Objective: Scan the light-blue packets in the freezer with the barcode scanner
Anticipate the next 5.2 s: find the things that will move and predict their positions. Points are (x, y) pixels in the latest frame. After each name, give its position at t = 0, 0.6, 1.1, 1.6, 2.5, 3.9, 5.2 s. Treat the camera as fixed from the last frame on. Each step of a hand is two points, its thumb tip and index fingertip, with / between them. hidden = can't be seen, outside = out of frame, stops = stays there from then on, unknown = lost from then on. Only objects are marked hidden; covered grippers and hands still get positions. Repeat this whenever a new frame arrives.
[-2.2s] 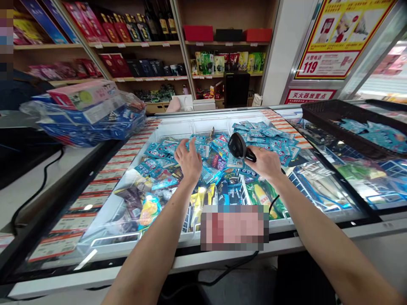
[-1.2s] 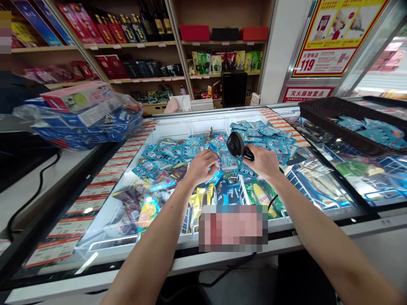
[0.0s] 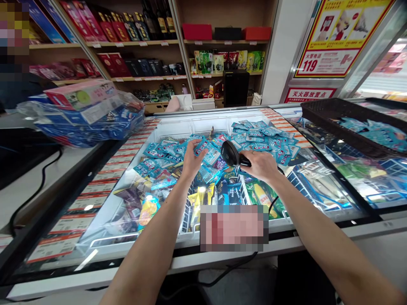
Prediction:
left hand: (207, 149)/(201, 141) (208, 149)/(201, 141) (207, 150)/(201, 140) (205, 149)/(198, 139) (202, 147)/(193, 139) (220, 160)/(215, 151) (211, 155)/(207, 142)

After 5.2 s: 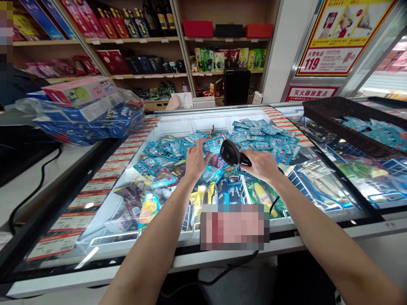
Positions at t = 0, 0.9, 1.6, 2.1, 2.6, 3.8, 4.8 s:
black barcode scanner: (233, 154) (240, 147) (241, 147) (246, 144) (264, 139) (253, 143) (238, 150)
light-blue packet: (213, 147) (204, 146) hidden hidden hidden hidden hidden
light-blue packet: hidden hidden hidden hidden hidden (225, 156) (212, 145)
left hand: (211, 154)/(207, 141) (211, 152)/(212, 145) (207, 151)/(206, 150) (212, 153)/(213, 146) (220, 158)/(223, 152) (231, 162)/(220, 150) (212, 153)/(205, 141)
right hand: (241, 164)/(241, 154) (246, 157)/(249, 149) (247, 157)/(249, 149) (250, 155)/(254, 145) (267, 150)/(271, 143) (259, 154)/(261, 146) (247, 160)/(246, 146)

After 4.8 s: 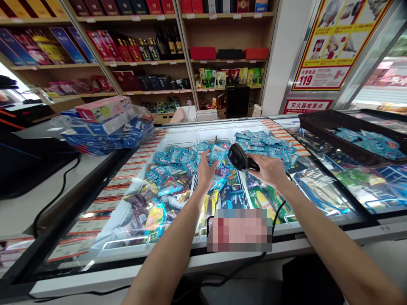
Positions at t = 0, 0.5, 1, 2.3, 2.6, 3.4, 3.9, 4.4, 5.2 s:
light-blue packet: (218, 154) (216, 155) (217, 155) (209, 157) hidden hidden hidden hidden hidden
left hand: (217, 161)/(211, 150) (214, 160)/(212, 151) (215, 160)/(213, 151) (210, 161)/(204, 149) (223, 164)/(224, 164) (228, 167)/(230, 164) (226, 166)/(220, 154) (219, 165)/(218, 151) (218, 165)/(217, 151)
right hand: (249, 167)/(248, 155) (242, 171)/(242, 159) (242, 172)/(241, 162) (248, 166)/(249, 157) (250, 165)/(251, 155) (250, 165)/(252, 156) (249, 168)/(249, 159) (244, 172)/(246, 162) (244, 173)/(244, 163)

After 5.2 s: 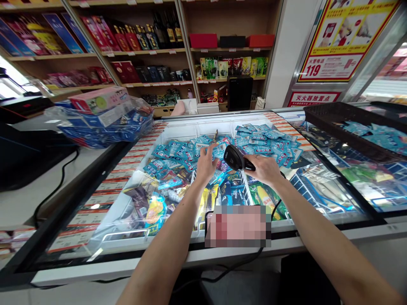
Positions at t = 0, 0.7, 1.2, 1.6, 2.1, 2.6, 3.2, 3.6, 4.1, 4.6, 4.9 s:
black barcode scanner: (237, 158) (236, 159) (237, 159) (238, 157) (243, 155) (252, 147) (266, 145) (273, 139) (278, 135) (269, 140) (261, 147)
light-blue packet: hidden hidden hidden hidden hidden hidden hidden hidden (261, 149) (251, 157) (242, 162)
left hand: (218, 159)/(217, 145) (217, 159)/(217, 145) (218, 159)/(217, 145) (214, 158)/(211, 145) (206, 159)/(210, 152) (204, 157)/(209, 149) (223, 161)/(222, 155) (247, 165)/(243, 148) (269, 159)/(264, 136) (256, 165)/(255, 148) (249, 171)/(245, 148)
right hand: (244, 169)/(245, 158) (243, 169)/(245, 158) (244, 169)/(245, 158) (246, 167)/(247, 156) (250, 164)/(251, 156) (258, 157)/(260, 147) (272, 156)/(274, 146) (277, 150)/(280, 142) (280, 146)/(284, 140) (272, 152)/(275, 143) (268, 158)/(268, 148)

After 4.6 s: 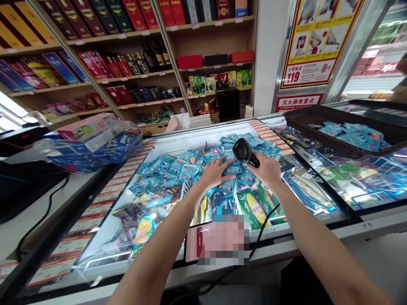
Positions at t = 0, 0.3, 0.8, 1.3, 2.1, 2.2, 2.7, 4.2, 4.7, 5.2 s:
black barcode scanner: (245, 152) (239, 159) (228, 160) (218, 165) (212, 174) (212, 174) (212, 175) (225, 162) stops
light-blue packet: (230, 169) (221, 175) (209, 181) (191, 171) (194, 171) (195, 171) (195, 170) (184, 171) hidden hidden
left hand: (235, 177)/(234, 160) (228, 183)/(224, 161) (215, 193)/(207, 181) (190, 175)/(188, 166) (192, 174)/(191, 165) (192, 173)/(191, 165) (192, 173)/(191, 164) (183, 178)/(192, 172) (201, 171)/(204, 164) (209, 172)/(207, 169)
right hand: (249, 163)/(252, 154) (245, 169)/(246, 159) (234, 170)/(235, 161) (225, 174)/(225, 165) (221, 184)/(219, 172) (221, 183)/(219, 171) (220, 183)/(219, 172) (231, 171)/(233, 162) stops

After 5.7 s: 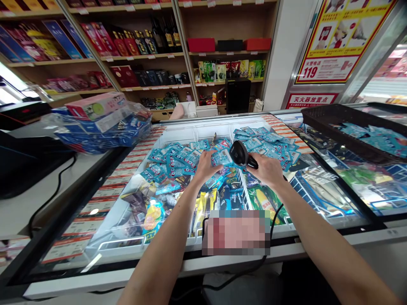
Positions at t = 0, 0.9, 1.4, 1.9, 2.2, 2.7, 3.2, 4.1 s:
black barcode scanner: (242, 155) (236, 162) (236, 163) (237, 163) (236, 165) (238, 161) (237, 164) (244, 160)
right hand: (247, 165)/(249, 155) (243, 172)/(244, 161) (243, 172)/(243, 162) (244, 173)/(243, 162) (245, 175)/(243, 164) (247, 172)/(246, 162) (246, 174)/(244, 164) (252, 170)/(251, 160)

